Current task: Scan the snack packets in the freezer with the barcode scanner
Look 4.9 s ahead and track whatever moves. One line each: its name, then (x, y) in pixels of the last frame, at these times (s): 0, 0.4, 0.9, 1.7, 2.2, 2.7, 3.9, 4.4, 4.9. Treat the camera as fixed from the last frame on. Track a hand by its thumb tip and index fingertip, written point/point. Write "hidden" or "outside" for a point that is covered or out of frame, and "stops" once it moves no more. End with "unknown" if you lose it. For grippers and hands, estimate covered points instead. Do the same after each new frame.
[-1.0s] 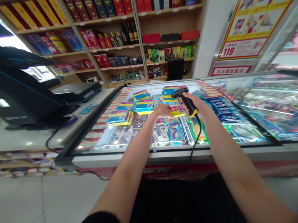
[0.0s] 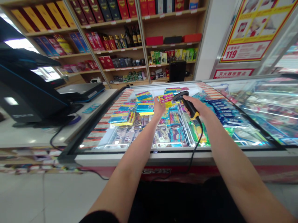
yellow and pink snack packet: (166, 98) (166, 98) (166, 98) (167, 98) (167, 99) (165, 96) (165, 98) (165, 98) (153, 97)
left hand: (163, 104)/(159, 95) (162, 104)/(157, 95) (165, 103)/(158, 93) (162, 104)/(157, 95) (162, 104)/(158, 95) (161, 102)/(157, 91) (160, 104)/(157, 92) (160, 103)/(157, 92) (146, 95)/(141, 89)

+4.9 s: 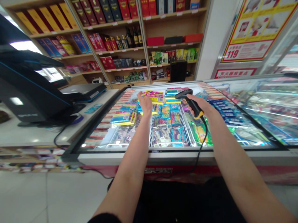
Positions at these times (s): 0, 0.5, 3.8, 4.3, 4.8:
yellow and pink snack packet: (155, 97) (149, 104) (145, 104) stops
blue and yellow snack packet: hidden hidden (174, 107) (172, 106) (163, 95)
left hand: (147, 95)/(143, 90) (142, 103)/(138, 98) (174, 104)/(168, 108) (167, 100)/(163, 107) (156, 94)/(158, 97)

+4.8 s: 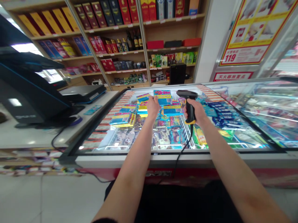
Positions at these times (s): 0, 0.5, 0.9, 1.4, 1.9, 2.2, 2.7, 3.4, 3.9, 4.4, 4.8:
blue and yellow snack packet: (162, 97) (161, 97) (160, 98) (146, 100) (146, 105) stops
blue and yellow snack packet: (172, 110) (172, 110) (172, 110) (172, 110) (172, 110) (172, 110) (172, 110) (173, 109) (167, 102) stops
left hand: (155, 96)/(157, 99) (154, 96)/(155, 100) (153, 97)/(154, 100) (138, 97)/(140, 99) (143, 103)/(136, 103) (150, 98)/(148, 94) (172, 108)/(164, 105) (166, 105)/(165, 109) (161, 101)/(161, 101) stops
right hand: (187, 99)/(186, 103) (182, 104)/(182, 109) (182, 104)/(182, 110) (184, 103)/(184, 109) (185, 102)/(186, 108) (186, 102)/(187, 108) (187, 101)/(188, 106) (187, 101)/(187, 107) (185, 103)/(186, 108) (184, 104)/(186, 111) (185, 104)/(186, 111)

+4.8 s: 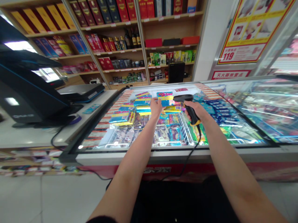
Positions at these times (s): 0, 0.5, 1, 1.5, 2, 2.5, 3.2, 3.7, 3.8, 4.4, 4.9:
blue and yellow snack packet: (165, 99) (166, 97) (157, 95) (144, 98) stops
yellow and pink snack packet: (173, 108) (173, 108) (173, 108) (173, 108) (173, 108) (173, 108) (173, 107) (173, 101) (171, 100) (168, 98) (168, 98)
left hand: (160, 100)/(159, 99) (159, 99)/(159, 97) (148, 94)/(146, 92) (136, 98)/(135, 95) (137, 99)/(135, 96) (168, 104)/(166, 100) (166, 107)/(166, 108) (166, 103)/(166, 105) (165, 102)/(165, 104) (162, 101)/(162, 102) (162, 101)/(162, 101)

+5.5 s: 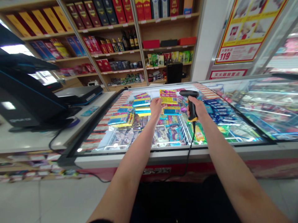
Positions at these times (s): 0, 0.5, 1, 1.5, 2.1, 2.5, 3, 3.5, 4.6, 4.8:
black and yellow barcode scanner: (190, 103) (190, 103) (190, 103) (189, 103) (189, 104) (189, 104) (188, 104) (187, 107) stops
yellow and pink snack packet: (169, 97) (141, 95) (142, 98) stops
blue and yellow snack packet: (172, 109) (172, 109) (172, 109) (172, 109) (170, 107) (171, 106) (170, 107) (167, 100) stops
left hand: (161, 97)/(162, 99) (133, 94)/(132, 93) (137, 100)/(133, 99) (167, 103)/(163, 97) (172, 111)/(163, 105) (171, 106)/(163, 108) (163, 107)/(164, 109) (160, 103)/(160, 102) stops
right hand: (188, 97)/(188, 103) (187, 97)/(188, 103) (187, 98)/(187, 103) (186, 98)/(187, 103) (186, 98)/(186, 104) (185, 98)/(186, 104) (185, 98)/(186, 104) (183, 100)/(184, 106) (182, 104)/(185, 109) (182, 104)/(185, 108)

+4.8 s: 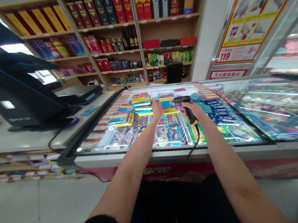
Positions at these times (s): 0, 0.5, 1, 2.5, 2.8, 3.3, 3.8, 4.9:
blue and yellow snack packet: (166, 100) (169, 105) (148, 119) (144, 121) stops
yellow and pink snack packet: (171, 110) (171, 110) (171, 110) (171, 106) (168, 104) (166, 103) (166, 103) (169, 109)
left hand: (159, 103)/(159, 101) (161, 105)/(160, 102) (143, 119)/(144, 114) (166, 108)/(167, 108) (164, 105)/(165, 104) (162, 101)/(161, 102) (162, 101)/(161, 102) (162, 109)/(163, 107)
right hand: (181, 104)/(184, 108) (186, 98)/(186, 104) (186, 99)/(186, 104) (181, 104)/(182, 108) (182, 104)/(183, 107) (182, 104)/(184, 109) (181, 105)/(184, 110) (184, 103)/(185, 107)

